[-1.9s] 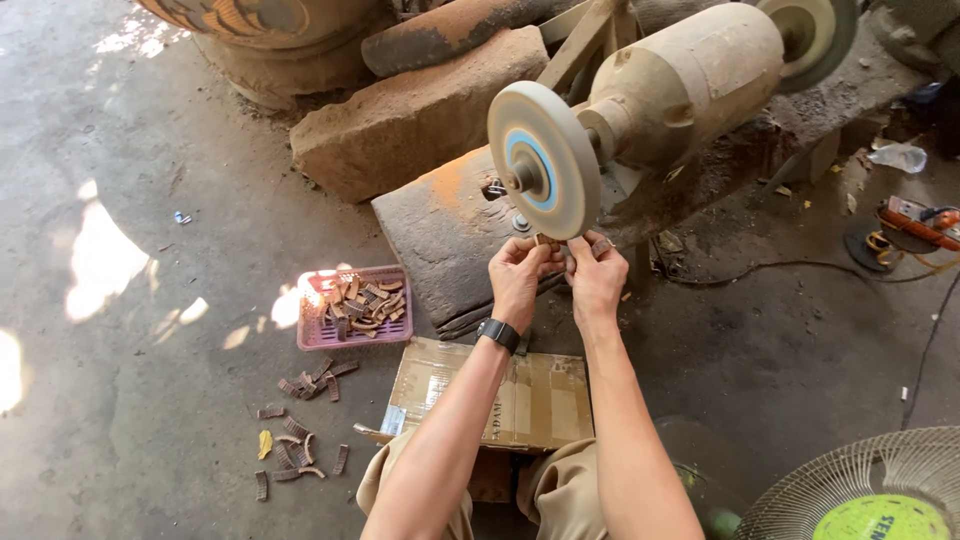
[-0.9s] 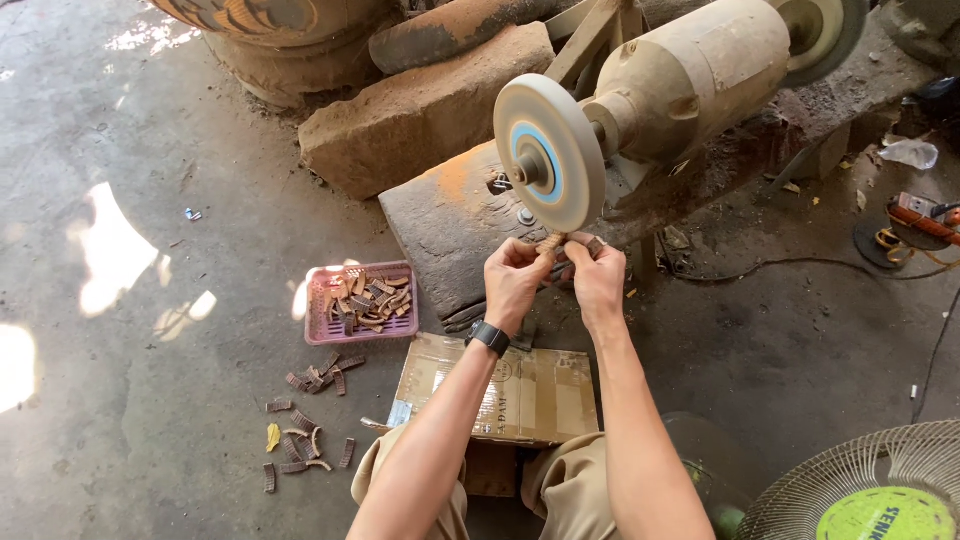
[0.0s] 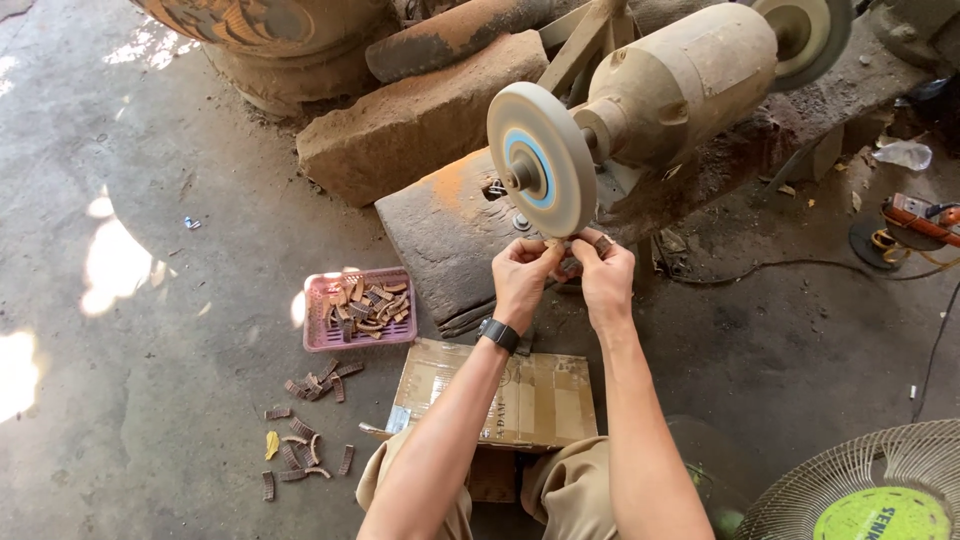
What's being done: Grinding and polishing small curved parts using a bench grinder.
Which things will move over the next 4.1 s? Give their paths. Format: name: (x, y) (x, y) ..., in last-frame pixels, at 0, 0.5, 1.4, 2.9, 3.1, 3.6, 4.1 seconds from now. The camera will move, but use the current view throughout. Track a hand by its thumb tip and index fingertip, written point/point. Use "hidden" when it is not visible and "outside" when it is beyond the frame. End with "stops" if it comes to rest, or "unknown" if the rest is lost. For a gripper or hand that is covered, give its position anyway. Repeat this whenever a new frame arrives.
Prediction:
small curved brown ridged piece: (557, 246) (537, 264) hidden hidden hidden hidden hidden
bunch of curved dark brown pieces: (302, 455) (302, 455) (302, 455) (302, 455) (313, 437) (291, 449) (291, 442)
left hand: (557, 246)/(550, 249) (536, 285)/(522, 279) (357, 325)/(366, 321) (393, 447)/(366, 452) (388, 437)/(374, 439) (361, 443)/(358, 441) (351, 456)/(341, 444)
right hand: (575, 239)/(561, 227) (539, 257)/(533, 259) (406, 337)/(405, 330) (344, 425)/(344, 412) (342, 419)/(342, 406) (349, 404)/(348, 390) (343, 410)/(347, 394)

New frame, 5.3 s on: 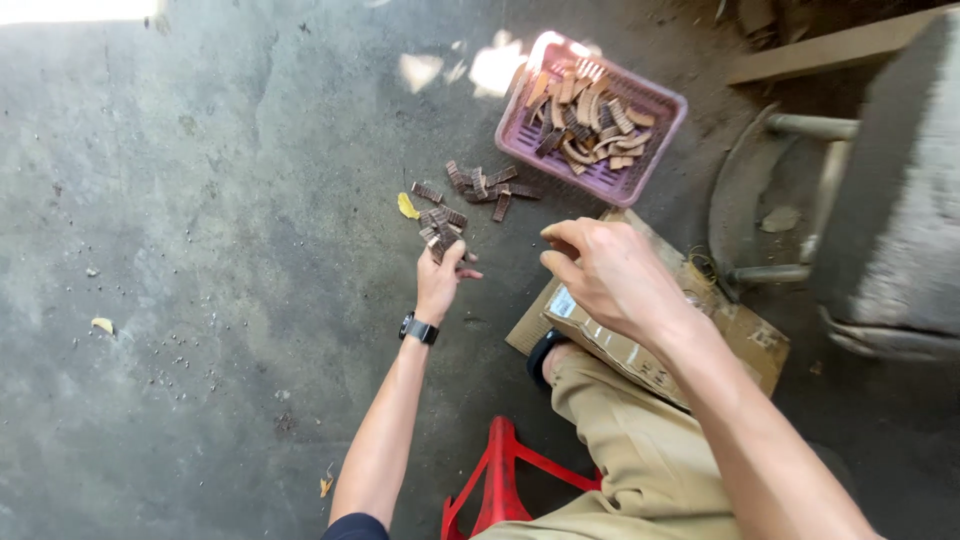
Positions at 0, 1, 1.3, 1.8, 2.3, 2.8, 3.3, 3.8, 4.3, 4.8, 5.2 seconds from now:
bunch of curved dark brown pieces: (446, 245) hidden hidden hidden outside outside outside outside outside hidden outside
small curved brown ridged piece: hidden (812, 247) (877, 292) (959, 282) outside outside outside outside outside outside outside
left hand: (458, 243)/(463, 242) (788, 300)/(792, 258) (806, 287)/(806, 266) (881, 354)/(882, 342) (904, 244)/(891, 235) (917, 247)/(916, 229) outside/(959, 237) outside outside outside outside
right hand: (546, 259)/(549, 235) (817, 257)/(795, 257) (939, 296)/(897, 276) outside outside outside outside outside outside outside outside

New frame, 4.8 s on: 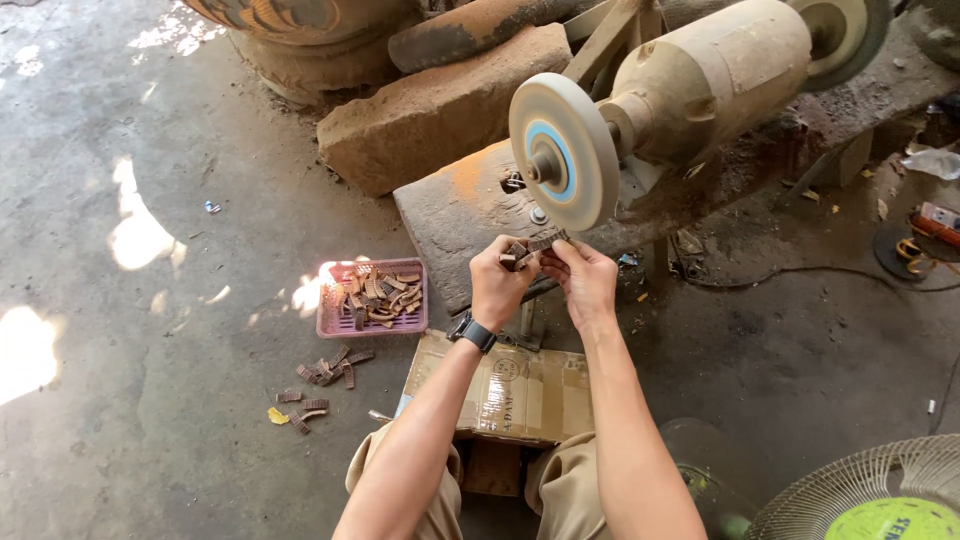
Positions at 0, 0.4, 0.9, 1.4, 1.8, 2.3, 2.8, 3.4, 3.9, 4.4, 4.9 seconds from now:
bunch of curved dark brown pieces: (514, 258) (531, 251) (528, 254) (524, 259) (525, 267) (529, 260) (524, 256) (531, 256) (536, 255) (537, 255) (523, 265)
small curved brown ridged piece: (546, 239) (569, 243) (565, 246) (566, 246) (567, 239) (572, 246) (559, 242) (565, 243) (569, 243) (569, 245) (557, 248)
left hand: (535, 252)/(526, 243) (569, 244)/(562, 247) (565, 245)/(561, 247) (558, 253)/(547, 259) (558, 263)/(544, 269) (559, 251)/(555, 251) (554, 245)/(549, 249) (565, 246)/(559, 249) (570, 245)/(566, 248) (570, 245)/(568, 249) (554, 259)/(545, 262)
right hand: (559, 244)/(553, 240) (584, 242)/(573, 226) (578, 245)/(567, 232) (571, 254)/(561, 232) (567, 249)/(562, 242) (583, 252)/(584, 240) (576, 236)/(571, 237) (583, 241)/(574, 229) (586, 244)/(576, 230) (586, 244)/(574, 231) (572, 257)/(565, 238)

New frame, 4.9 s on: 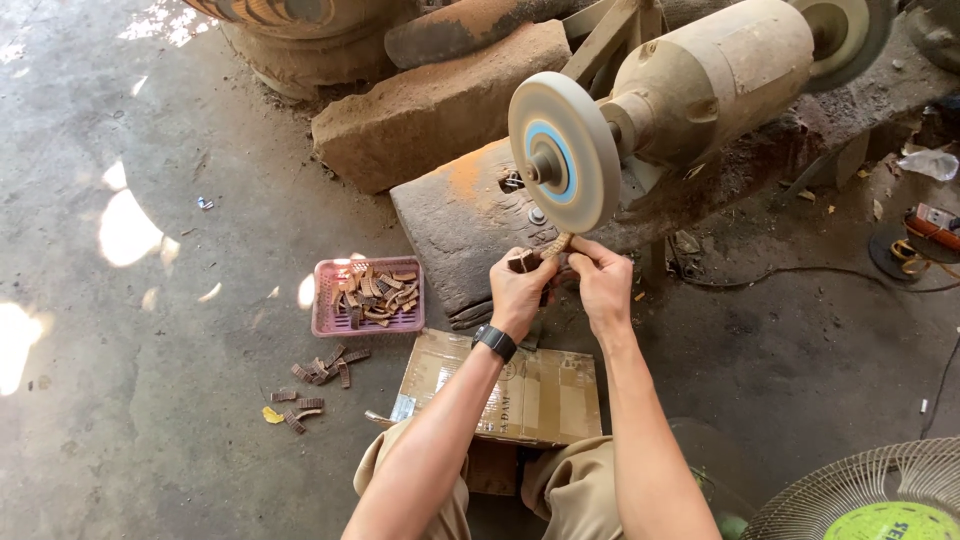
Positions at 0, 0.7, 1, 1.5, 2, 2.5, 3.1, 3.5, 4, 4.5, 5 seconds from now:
bunch of curved dark brown pieces: (523, 261) (526, 261) (530, 266) (539, 271) (524, 259) (516, 244) (507, 248) (508, 256) (523, 252) stops
small curved brown ridged piece: (558, 245) (557, 244) (565, 249) (589, 269) hidden hidden hidden hidden hidden hidden hidden
small curved brown ridged piece: hidden hidden hidden hidden (564, 242) (550, 231) (541, 233) (541, 237) (564, 242) stops
left hand: (554, 256)/(545, 259) (558, 254)/(547, 258) (563, 263)/(549, 269) (567, 285)/(558, 281) (553, 256)/(550, 252) (540, 234)/(542, 235) (539, 241)/(527, 249) (533, 249)/(523, 244) (557, 248)/(549, 253) stops
right hand: (573, 254)/(566, 234) (574, 253)/(565, 234) (577, 245)/(572, 239) (560, 273)/(560, 259) (584, 244)/(583, 240) (567, 232)/(565, 235) (561, 230)/(558, 232) (561, 240)/(555, 240) (575, 241)/(567, 232) stops

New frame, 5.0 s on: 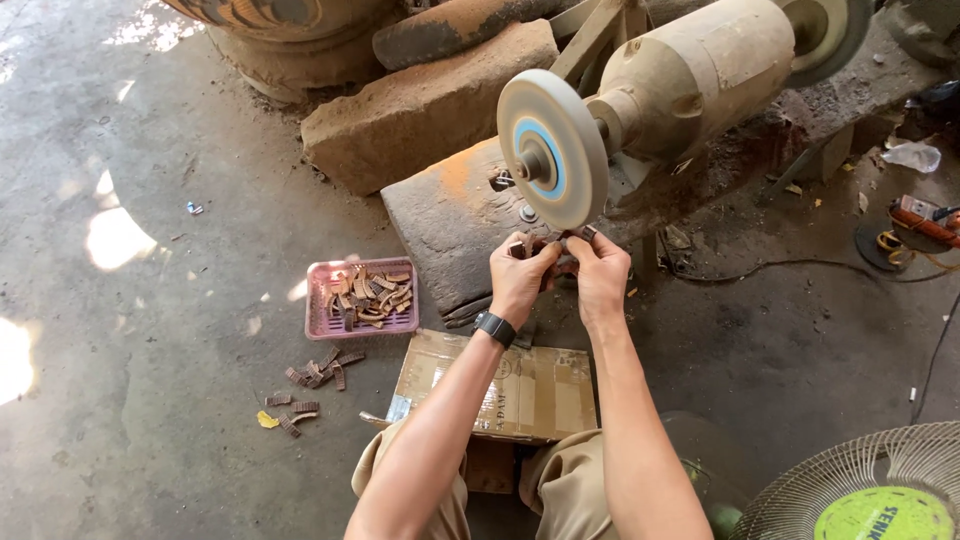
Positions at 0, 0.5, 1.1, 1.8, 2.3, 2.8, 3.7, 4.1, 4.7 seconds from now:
small curved brown ridged piece: (561, 239) (585, 254) hidden hidden hidden hidden hidden hidden hidden
small curved brown ridged piece: hidden (551, 245) (571, 235) (566, 241) (569, 238) (568, 236) hidden hidden hidden
small curved brown ridged piece: hidden hidden hidden hidden hidden hidden (555, 252) (553, 236) (572, 240)
left hand: (557, 242)/(544, 249) (552, 253)/(553, 243) (558, 232)/(556, 235) (560, 240)/(555, 246) (565, 239)/(560, 241) (565, 242)/(556, 245) (560, 270)/(563, 257) (541, 246)/(543, 245) (563, 235)/(566, 237)
right hand: (571, 236)/(564, 227) (558, 252)/(555, 243) (586, 225)/(584, 222) (580, 235)/(571, 225) (582, 232)/(572, 226) (584, 235)/(575, 225) (578, 243)/(575, 243) (567, 240)/(568, 235) (592, 226)/(588, 224)

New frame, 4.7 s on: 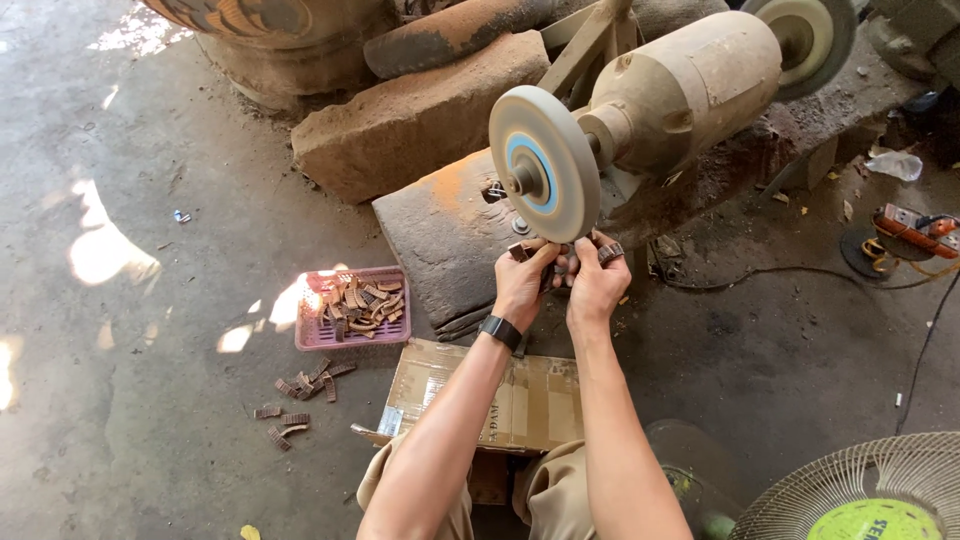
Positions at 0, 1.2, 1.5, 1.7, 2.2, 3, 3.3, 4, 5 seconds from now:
bunch of curved dark brown pieces: (521, 252) (512, 259) (517, 253) (509, 262) (513, 262) (518, 257) (499, 256) (515, 257) (510, 263)
small curved brown ridged piece: (562, 247) (556, 245) (558, 244) (553, 242) (555, 240) (561, 248) (535, 241) (551, 247) (543, 250)
left hand: (553, 243)/(557, 245) (546, 255)/(542, 256) (552, 248)/(550, 247) (543, 257)/(537, 259) (545, 261)/(536, 262) (552, 247)/(555, 250) (529, 246)/(529, 250) (549, 252)/(541, 255) (545, 257)/(538, 260)
right hand: (582, 234)/(579, 232) (562, 249)/(557, 240) (568, 243)/(562, 241) (559, 254)/(556, 241) (556, 248)/(558, 250) (580, 246)/(581, 239) (552, 241)/(550, 245) (562, 247)/(554, 238) (557, 248)/(551, 242)

